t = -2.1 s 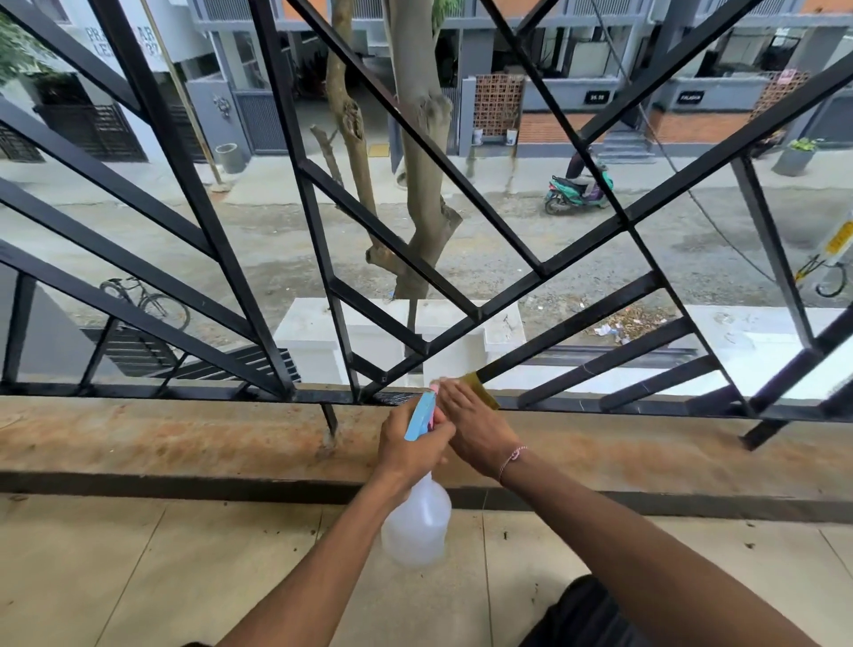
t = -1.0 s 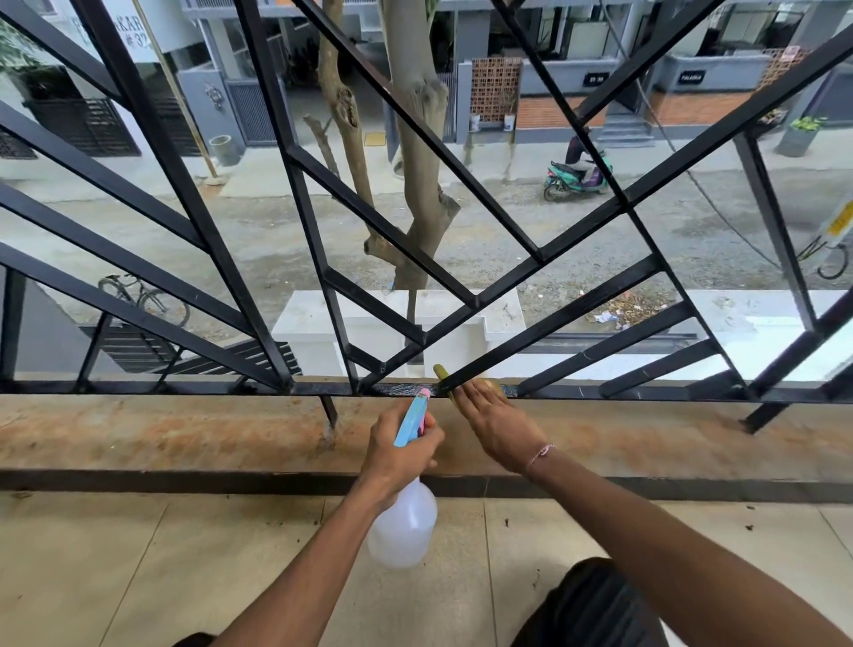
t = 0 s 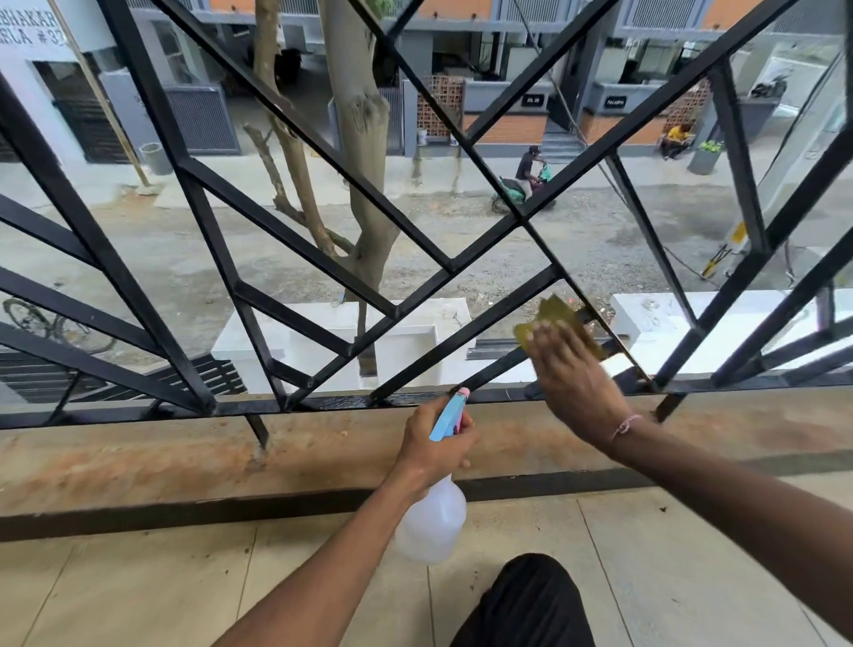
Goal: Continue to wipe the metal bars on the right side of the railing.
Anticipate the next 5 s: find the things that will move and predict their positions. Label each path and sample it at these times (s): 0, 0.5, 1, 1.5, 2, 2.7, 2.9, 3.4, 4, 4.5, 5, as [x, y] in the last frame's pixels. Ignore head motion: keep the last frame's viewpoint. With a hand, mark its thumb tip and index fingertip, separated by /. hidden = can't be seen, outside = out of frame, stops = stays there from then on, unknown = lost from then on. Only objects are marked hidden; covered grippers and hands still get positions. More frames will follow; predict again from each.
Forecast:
white spray bottle with blue trigger head: [435, 496] [438, 502] [442, 506] [454, 519] [482, 511] [515, 494] [520, 487] [477, 483] [434, 484] [471, 482] [499, 489]
olive-yellow cleaning cloth: [557, 328] [561, 340] [536, 382] [562, 441] [585, 436] [612, 423] [615, 411] [560, 351] [480, 383] [567, 359] [593, 391]
left hand: [476, 430]/[471, 425] [486, 436]/[477, 438] [493, 438]/[484, 438] [501, 451]/[488, 452] [535, 454]/[522, 451] [570, 439]/[556, 436] [572, 435]/[561, 433] [518, 428]/[512, 428] [471, 418]/[467, 418] [514, 427]/[511, 424] [546, 437]/[543, 437]
right hand: [552, 370]/[534, 328] [567, 369]/[543, 333] [537, 432]/[530, 392] [575, 445]/[558, 433] [600, 439]/[584, 422] [625, 428]/[609, 416] [615, 415]/[607, 402] [538, 385]/[545, 358] [500, 423]/[468, 387] [576, 395]/[557, 362] [599, 438]/[590, 399]

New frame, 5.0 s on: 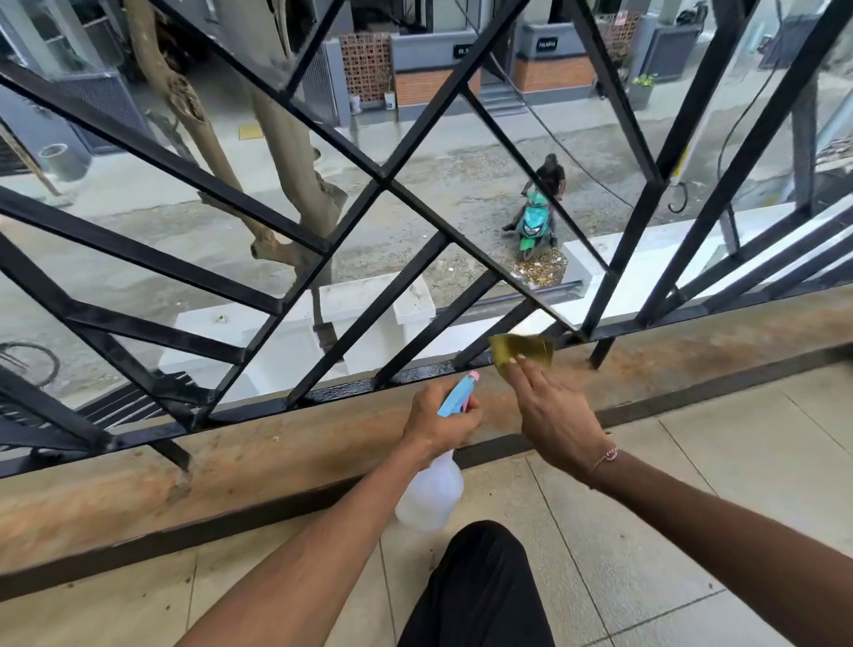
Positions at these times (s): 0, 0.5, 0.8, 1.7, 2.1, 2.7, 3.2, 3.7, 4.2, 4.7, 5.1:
white spray bottle with blue trigger head: [433, 472] [457, 478] [453, 477] [433, 473] [426, 471] [416, 476] [421, 484] [392, 491] [410, 430] [414, 398] [423, 368]
olive-yellow cleaning cloth: [520, 354] [552, 396] [541, 346] [533, 331] [528, 342] [529, 336] [517, 376] [530, 357] [589, 320] [546, 288] [520, 246]
left hand: [477, 410]/[473, 411] [511, 410]/[496, 413] [499, 415]/[488, 414] [481, 416]/[471, 419] [473, 415]/[464, 414] [460, 416]/[451, 416] [467, 413]/[463, 404] [441, 395]/[436, 391] [461, 345]/[460, 344] [460, 324]/[457, 317] [454, 294]/[451, 291]
right hand: [530, 401]/[518, 363] [564, 386]/[548, 388] [535, 358]/[534, 339] [546, 362]/[536, 327] [522, 380]/[520, 341] [541, 363]/[527, 331] [540, 367]/[519, 369] [525, 343]/[526, 336] [605, 305]/[584, 288] [571, 279]/[547, 281] [523, 227]/[519, 242]

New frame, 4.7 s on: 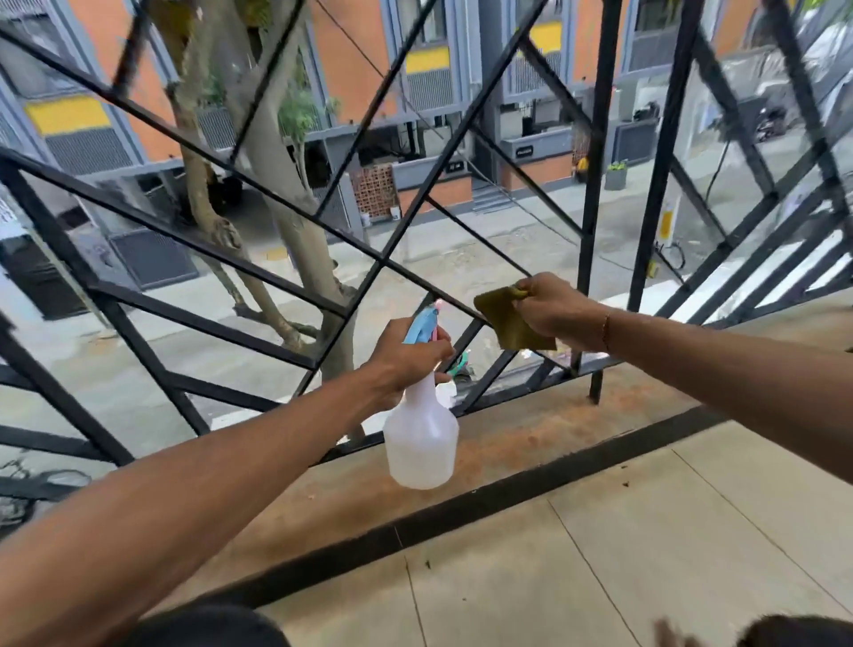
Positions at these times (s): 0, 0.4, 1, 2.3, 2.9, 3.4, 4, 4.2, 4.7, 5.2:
white spray bottle with blue trigger head: [421, 416] [428, 397] [468, 411] [466, 409] [455, 404] [456, 410] [492, 422] [497, 421] [499, 427] [505, 423]
olive-yellow cleaning cloth: [510, 319] [493, 296] [482, 304] [424, 275] [458, 299] [402, 266] [525, 346] [509, 338] [521, 341] [546, 355]
left hand: [450, 354]/[447, 348] [447, 338]/[444, 336] [477, 342]/[478, 342] [454, 338]/[456, 334] [451, 329]/[447, 326] [448, 336]/[443, 328] [491, 353]/[488, 351] [497, 354]/[494, 351] [504, 365]/[503, 362] [509, 359]/[508, 356]
right hand: [526, 309]/[511, 314] [492, 282]/[492, 294] [500, 303]/[484, 296] [438, 293]/[416, 284] [487, 338]/[456, 292] [436, 303]/[397, 261] [549, 375]/[529, 337] [526, 354]/[503, 331] [555, 378]/[528, 333] [555, 367]/[541, 362]

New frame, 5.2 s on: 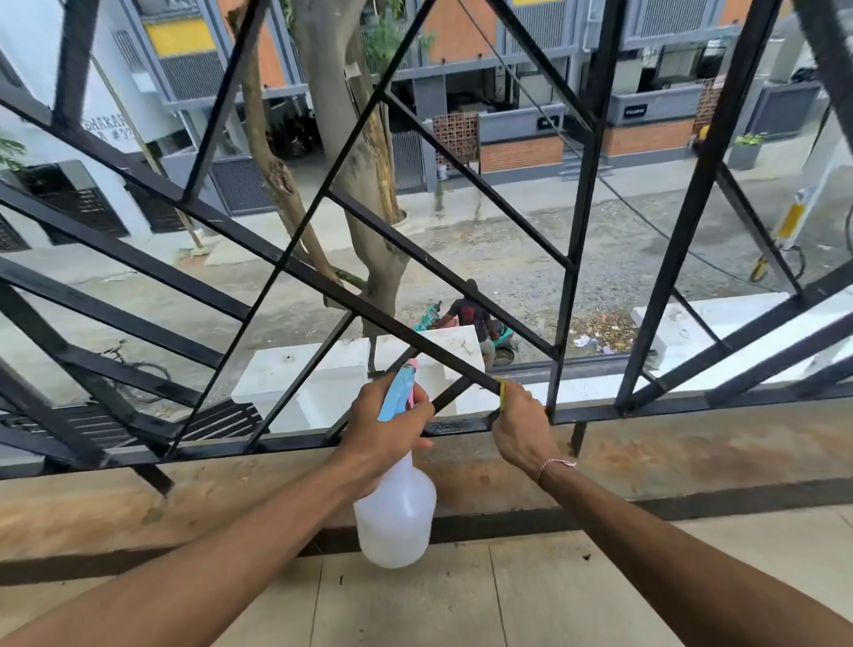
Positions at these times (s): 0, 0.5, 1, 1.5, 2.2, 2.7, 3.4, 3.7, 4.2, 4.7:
white spray bottle with blue trigger head: [396, 486] [339, 467] [332, 439] [378, 422] [336, 394] [390, 423] [356, 389] [387, 377] [404, 366] [364, 331]
olive-yellow cleaning cloth: [504, 395] [362, 311] [417, 308] [489, 274] [340, 197] [517, 321] [376, 194] [524, 153] [532, 170] [407, 83]
left hand: [429, 403]/[429, 400] [370, 372]/[373, 362] [380, 334]/[374, 341] [424, 298]/[407, 321] [373, 269]/[369, 279] [428, 314]/[421, 322] [385, 246]/[379, 254] [437, 235]/[427, 240] [484, 222]/[442, 231] [406, 194]/[405, 202]
right hand: [510, 413]/[496, 402] [371, 335]/[360, 322] [419, 287]/[405, 285] [493, 270]/[487, 289] [360, 266]/[338, 195] [527, 361]/[517, 310] [380, 210]/[350, 193] [565, 93]/[548, 105] [559, 142]/[539, 161] [403, 74]/[402, 110]

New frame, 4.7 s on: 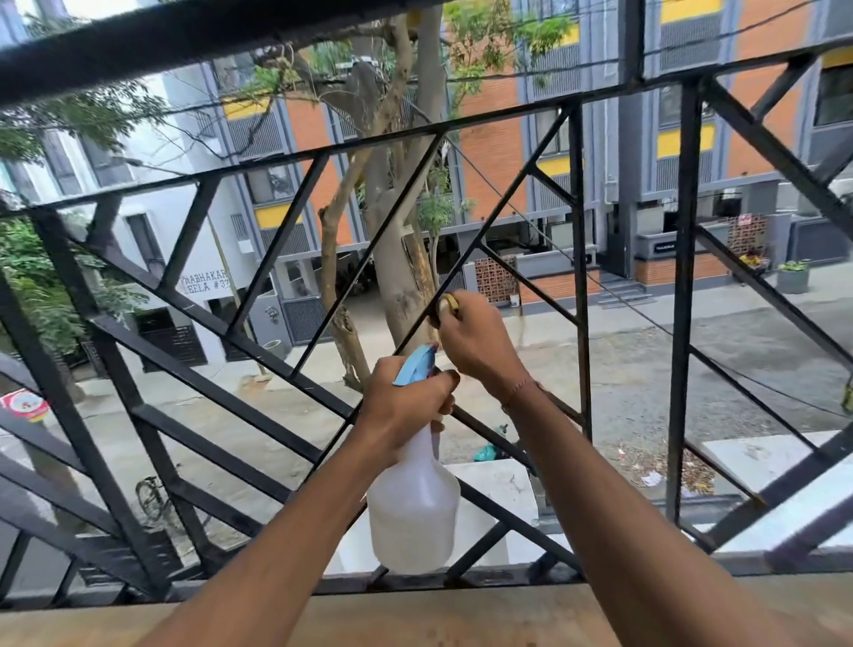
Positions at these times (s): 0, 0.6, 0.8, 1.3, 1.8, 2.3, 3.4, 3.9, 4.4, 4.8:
white spray bottle with blue trigger head: [413, 480] [431, 493] [442, 495] [417, 482] [467, 408] [453, 394] [431, 427] [418, 441] [378, 443] [324, 452]
olive-yellow cleaning cloth: [446, 307] [540, 394] [538, 396] [460, 334] [559, 230] [528, 283] [562, 258] [524, 139] [495, 176] [408, 310]
left hand: [446, 377]/[445, 382] [465, 396]/[463, 395] [473, 394]/[466, 386] [445, 373]/[436, 369] [500, 304]/[486, 304] [485, 298]/[476, 296] [456, 312]/[446, 307] [443, 317]/[440, 324] [408, 321]/[407, 329] [363, 333]/[357, 342]
right hand: [443, 302]/[443, 322] [556, 444]/[539, 400] [545, 415]/[536, 399] [470, 353]/[442, 321] [561, 239]/[535, 223] [553, 308]/[525, 277] [585, 246]/[553, 252] [537, 184]/[512, 161] [509, 187]/[499, 197] [391, 349]/[385, 343]

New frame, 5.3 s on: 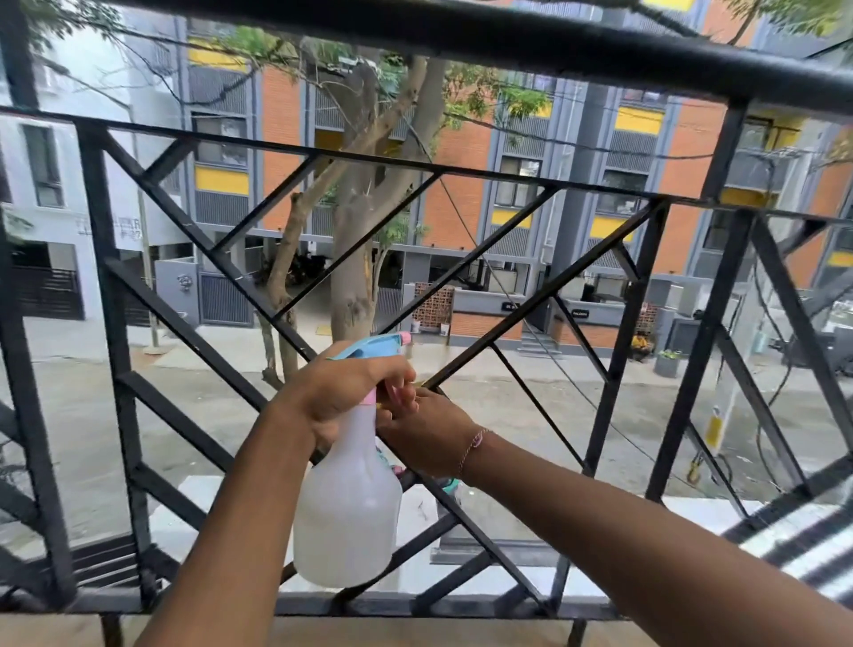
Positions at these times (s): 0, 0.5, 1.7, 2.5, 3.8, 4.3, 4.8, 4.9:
white spray bottle with blue trigger head: [348, 486] [421, 491] [334, 483] [264, 481] [291, 492] [279, 510] [237, 443] [234, 436]
olive-yellow cleaning cloth: [421, 392] [536, 282] hidden [331, 345] [411, 327] [399, 339] [389, 350] [391, 355]
left hand: [406, 379]/[411, 384] [470, 387]/[474, 394] [387, 385]/[384, 394] [316, 369]/[316, 369] [342, 393]/[351, 394] [305, 406]/[314, 412] [291, 374]/[290, 384] [291, 374]/[293, 377]
right hand: [405, 433]/[397, 425] [566, 275]/[551, 278] [405, 427]/[386, 421] [328, 378]/[334, 367] [354, 357]/[357, 346] [343, 358]/[345, 361] [333, 353]/[346, 351] [333, 362]/[350, 347]

